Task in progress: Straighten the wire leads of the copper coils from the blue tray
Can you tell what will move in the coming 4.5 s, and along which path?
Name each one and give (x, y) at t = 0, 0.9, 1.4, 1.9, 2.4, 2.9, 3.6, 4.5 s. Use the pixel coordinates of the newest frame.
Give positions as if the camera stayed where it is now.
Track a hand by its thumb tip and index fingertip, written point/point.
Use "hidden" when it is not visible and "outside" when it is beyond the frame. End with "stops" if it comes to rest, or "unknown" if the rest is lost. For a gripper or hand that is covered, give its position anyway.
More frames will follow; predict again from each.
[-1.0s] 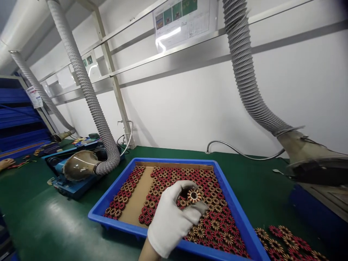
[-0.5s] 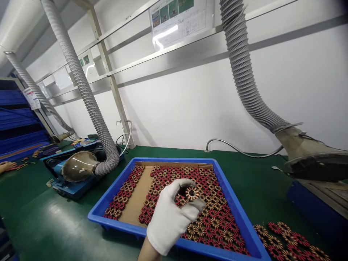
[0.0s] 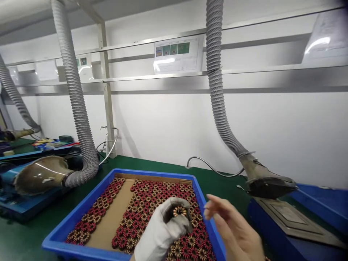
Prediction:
copper-wound stator coil: (179, 212) (187, 226) (189, 224) (188, 230) (187, 228) (188, 232) (193, 226) (193, 230)
left hand: (193, 223)/(189, 208) (198, 235)/(189, 223) (203, 253)/(194, 226) (207, 259)/(194, 230) (207, 258)/(194, 224) (208, 256)/(192, 225) (191, 220)/(197, 224) (189, 221)/(196, 228)
right hand: (211, 215)/(201, 202) (203, 217)/(196, 218) (211, 216)/(209, 231) (193, 230)/(189, 238) (193, 229)/(190, 235) (192, 225)/(194, 244) (197, 216)/(198, 235) (197, 216)/(198, 239)

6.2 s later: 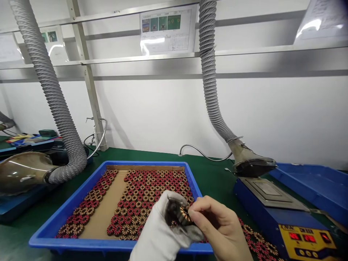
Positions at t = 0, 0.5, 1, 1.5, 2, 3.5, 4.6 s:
copper-wound stator coil: (184, 215) (186, 212) (185, 210) (186, 211) (186, 210) (187, 217) (195, 232)
left hand: (204, 225)/(182, 204) (183, 205)/(188, 204) (185, 207)/(188, 204) (182, 204)/(187, 203) (181, 204)/(187, 204) (183, 203)/(186, 207) (208, 237)/(195, 226)
right hand: (188, 208)/(190, 224) (193, 205)/(193, 222) (193, 204)/(193, 222) (194, 204)/(191, 215) (195, 206)/(197, 224) (192, 200)/(192, 218) (213, 198)/(211, 217)

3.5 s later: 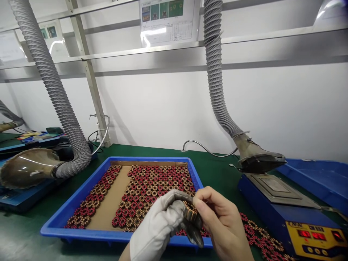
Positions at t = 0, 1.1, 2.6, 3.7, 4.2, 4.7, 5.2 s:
copper-wound stator coil: (190, 212) (197, 229) (189, 209) (188, 217) (192, 224) (189, 224) (170, 223)
left hand: (185, 199)/(189, 202) (211, 234)/(198, 222) (187, 200)/(186, 203) (200, 219)/(193, 212) (211, 235)/(199, 222) (199, 218)/(192, 223) (179, 214)/(187, 221)
right hand: (195, 196)/(195, 214) (217, 194)/(215, 214) (195, 195)/(195, 211) (194, 206)/(181, 204) (200, 216)/(185, 214) (191, 221)/(193, 227) (201, 205)/(196, 206)

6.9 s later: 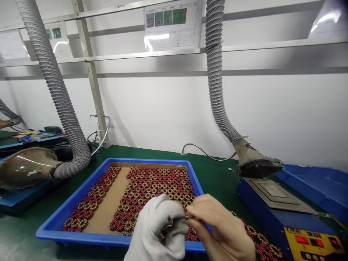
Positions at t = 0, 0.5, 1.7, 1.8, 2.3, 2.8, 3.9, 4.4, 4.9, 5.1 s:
left hand: (169, 218)/(181, 219) (172, 216)/(185, 221) (175, 219)/(184, 224) (173, 216)/(183, 221) (174, 222)/(186, 224) (173, 218)/(183, 221) (170, 219)/(184, 222) (172, 221)/(185, 224) (171, 217)/(183, 222) (173, 221)/(186, 228)
right hand: (192, 218)/(187, 219) (196, 215)/(191, 219) (192, 211)/(196, 232) (197, 205)/(204, 234) (193, 218)/(189, 228) (189, 215)/(185, 216) (189, 216)/(186, 215) (190, 218)/(187, 222) (198, 210)/(198, 229) (189, 222)/(189, 220)

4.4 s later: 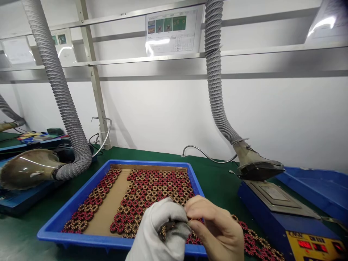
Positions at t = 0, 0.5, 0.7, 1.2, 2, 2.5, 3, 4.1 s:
copper-wound stator coil: (168, 228) (167, 229) (167, 225) (169, 236) (170, 233) (172, 233) hidden (168, 224)
left hand: (172, 222)/(184, 225) (171, 219)/(183, 223) (173, 222)/(186, 229) (176, 226)/(187, 232) (173, 221)/(186, 222) (176, 222)/(187, 226) (175, 223)/(183, 222) (179, 227)/(185, 229)
right hand: (190, 219)/(187, 223) (197, 211)/(198, 230) (189, 223)/(188, 221) (215, 207)/(213, 219) (190, 221)/(189, 225) (189, 219)/(190, 223) (196, 211)/(202, 235) (193, 228)/(187, 223)

